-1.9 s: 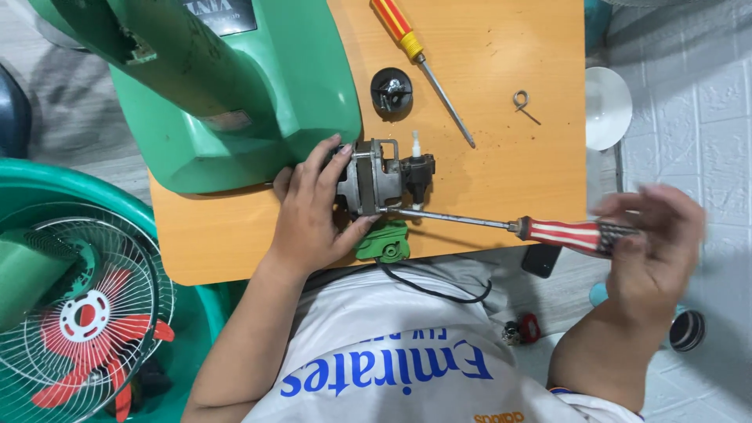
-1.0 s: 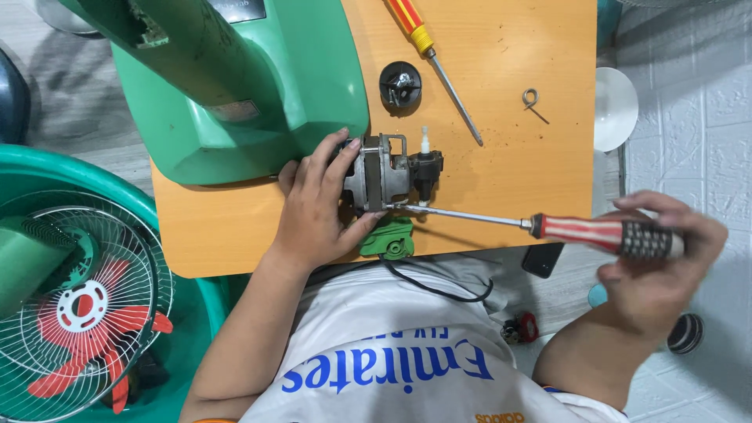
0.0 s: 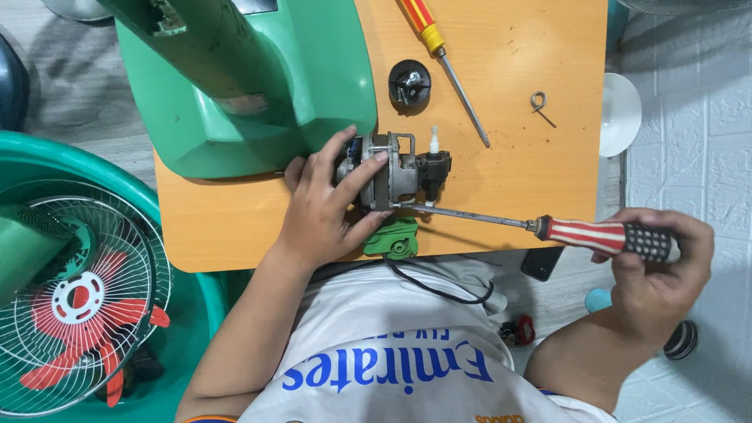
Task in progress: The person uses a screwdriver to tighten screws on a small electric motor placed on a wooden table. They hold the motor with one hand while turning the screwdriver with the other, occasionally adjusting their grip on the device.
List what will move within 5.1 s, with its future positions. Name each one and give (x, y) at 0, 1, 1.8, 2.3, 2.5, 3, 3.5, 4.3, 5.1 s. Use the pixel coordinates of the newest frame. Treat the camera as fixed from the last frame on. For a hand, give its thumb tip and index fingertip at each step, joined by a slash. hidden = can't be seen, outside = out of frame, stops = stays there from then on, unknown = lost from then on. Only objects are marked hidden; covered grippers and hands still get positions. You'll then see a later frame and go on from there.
screwdriver with stars-and-stripes handle: (544, 228) (546, 227) (541, 215) (537, 215) (544, 221) (561, 188) (519, 167) (519, 167) (520, 178)
left hand: (387, 210)/(383, 155) (395, 207)/(374, 141) stops
right hand: (614, 257)/(655, 224) (624, 265)/(680, 226) (609, 248)/(649, 202) (594, 233)/(638, 200) (601, 250)/(648, 233) (595, 223)/(627, 216) (601, 217)/(622, 207) (671, 236)/(694, 228) (524, 206)/(546, 188)

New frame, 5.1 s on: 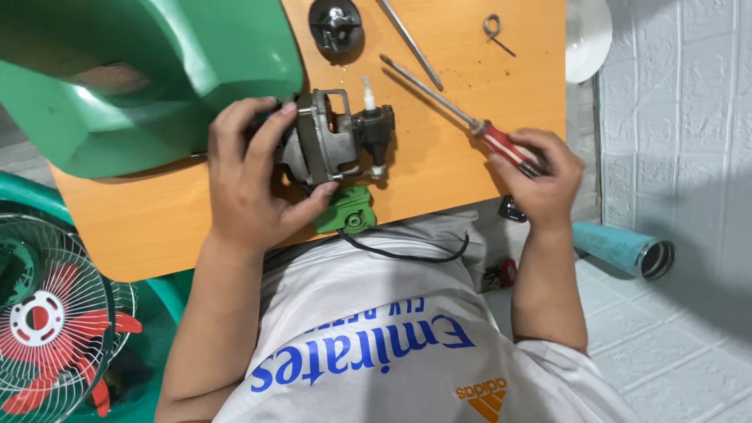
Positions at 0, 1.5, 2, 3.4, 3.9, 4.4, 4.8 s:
screwdriver with stars-and-stripes handle: (482, 129) (468, 128) (468, 128) (468, 128) (487, 132) (543, 165) (494, 166)
right hand: (491, 159)/(513, 136) (344, 183)/(353, 171) (349, 178)/(353, 173) (383, 166)/(390, 166) (506, 163)/(531, 139) (602, 175)/(615, 151) (564, 147)/(589, 134)

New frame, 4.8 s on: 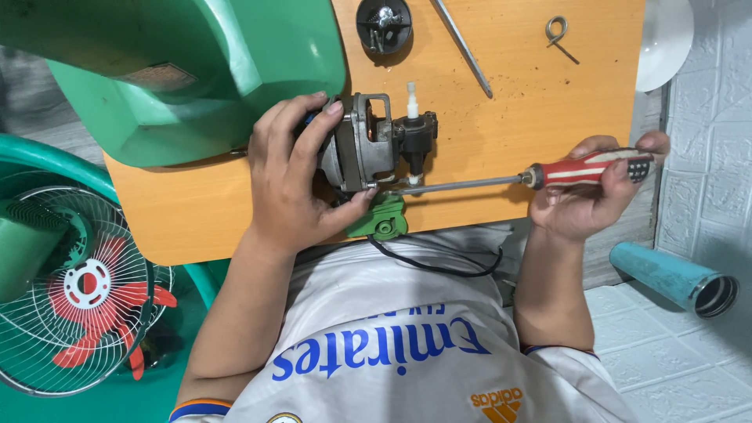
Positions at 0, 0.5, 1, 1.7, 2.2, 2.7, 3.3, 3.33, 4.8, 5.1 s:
screwdriver with stars-and-stripes handle: (535, 176) (532, 172) (538, 181) (539, 178) (541, 186) (553, 178) (549, 193) (547, 191) (524, 123) (524, 123)
left hand: (370, 184)/(338, 107) (373, 182)/(339, 109) (374, 182)/(341, 109) (376, 182)/(338, 107) (374, 188)/(339, 109) (391, 179)/(374, 128) (382, 181)/(381, 172) (383, 181)/(382, 171) (371, 184)/(362, 124) (372, 184)/(358, 127)
right hand: (616, 161)/(647, 149) (619, 157)/(644, 146) (605, 187)/(667, 157) (687, 169)/(651, 128) (685, 207)/(677, 147) (652, 194)/(692, 173) (625, 225)/(689, 184) (622, 225)/(680, 168) (420, 190)/(434, 178) (376, 183)/(390, 168)

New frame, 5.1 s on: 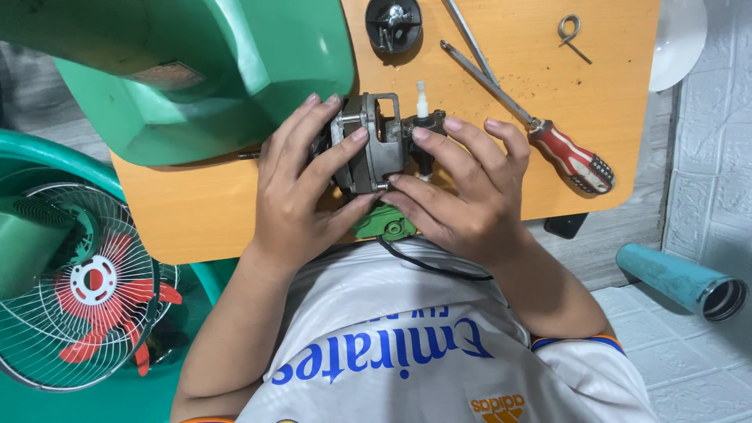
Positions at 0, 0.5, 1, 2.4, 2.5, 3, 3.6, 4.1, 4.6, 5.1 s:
screwdriver with stars-and-stripes handle: (537, 128) (537, 128) (537, 128) (537, 128) (537, 128) (537, 128) (537, 128) (537, 128) (537, 128) (536, 144)
small electric fan motor with green bracket: (371, 145) (379, 144) (379, 143) (381, 146) (381, 146) (380, 145) (383, 147) (385, 147) (386, 153) (377, 158)
left hand: (379, 189)/(366, 133) (376, 187)/(377, 133) (374, 184)/(377, 132) (369, 188)/(377, 138) (370, 187)/(378, 138) (372, 188)/(380, 137) (374, 191)/(380, 143) (371, 191)/(376, 161) (365, 195)/(374, 168) (384, 199)/(351, 178)
right hand: (383, 189)/(398, 174) (396, 184)/(401, 182) (389, 180)/(398, 175) (398, 179)/(397, 182) (396, 178)/(401, 181) (396, 182)/(401, 179) (401, 180)/(405, 174) (411, 179)/(415, 172) (436, 189)/(447, 185) (551, 173)/(580, 151)

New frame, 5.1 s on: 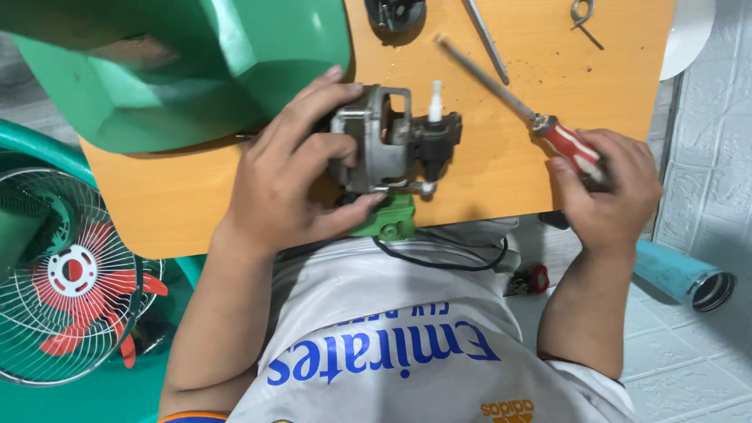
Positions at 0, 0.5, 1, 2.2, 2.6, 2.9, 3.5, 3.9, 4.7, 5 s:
screwdriver with stars-and-stripes handle: (544, 126) (640, 219) (557, 212) (557, 243) (563, 265) (560, 255) (556, 185) (554, 182) (539, 182) (562, 188)
left hand: (381, 186)/(345, 163) (369, 189)/(332, 159) (373, 188)/(334, 159) (370, 193)/(339, 162) (372, 194)/(347, 192) (377, 191)/(373, 178) (383, 193)/(380, 184) (377, 186)/(371, 186) (411, 385)/(448, 379) (377, 247)/(373, 250)
right hand: (558, 157)/(592, 135) (686, 248)/(711, 209) (658, 214)/(673, 206) (624, 285)/(654, 242) (662, 331)/(694, 265) (671, 329)/(671, 252) (657, 206)/(683, 163) (653, 205)/(693, 167) (665, 171)/(654, 127) (655, 212)/(682, 143)

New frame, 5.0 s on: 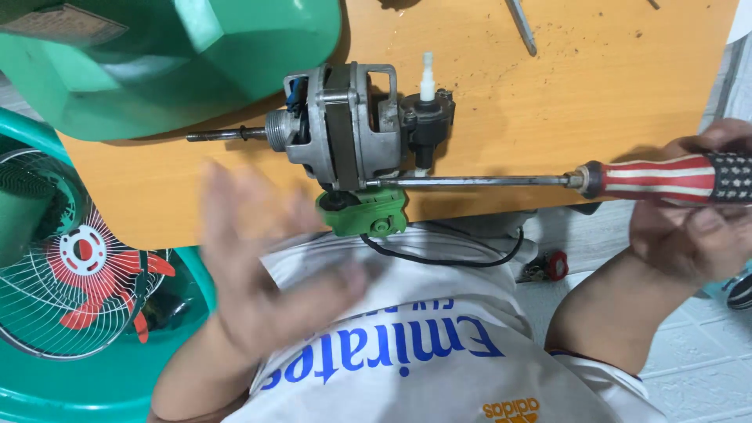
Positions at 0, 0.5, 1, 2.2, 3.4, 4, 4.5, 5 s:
screwdriver with stars-and-stripes handle: (587, 180) (582, 193) (590, 195) (591, 205) (584, 185) (585, 193) (652, 110) (564, 90)
left hand: (371, 251)/(361, 260) (362, 186)/(341, 137) (375, 189)/(348, 135) (379, 180)/(356, 149) (388, 181)/(307, 95) (403, 178)/(300, 98) (400, 181)/(296, 93) (375, 183)/(334, 119)
right hand: (698, 213)/(742, 130) (674, 229)/(744, 214) (697, 244)/outside (686, 253)/(730, 193) (663, 210)/(739, 186) (699, 226)/(744, 164) outside (548, 144)/(575, 169)

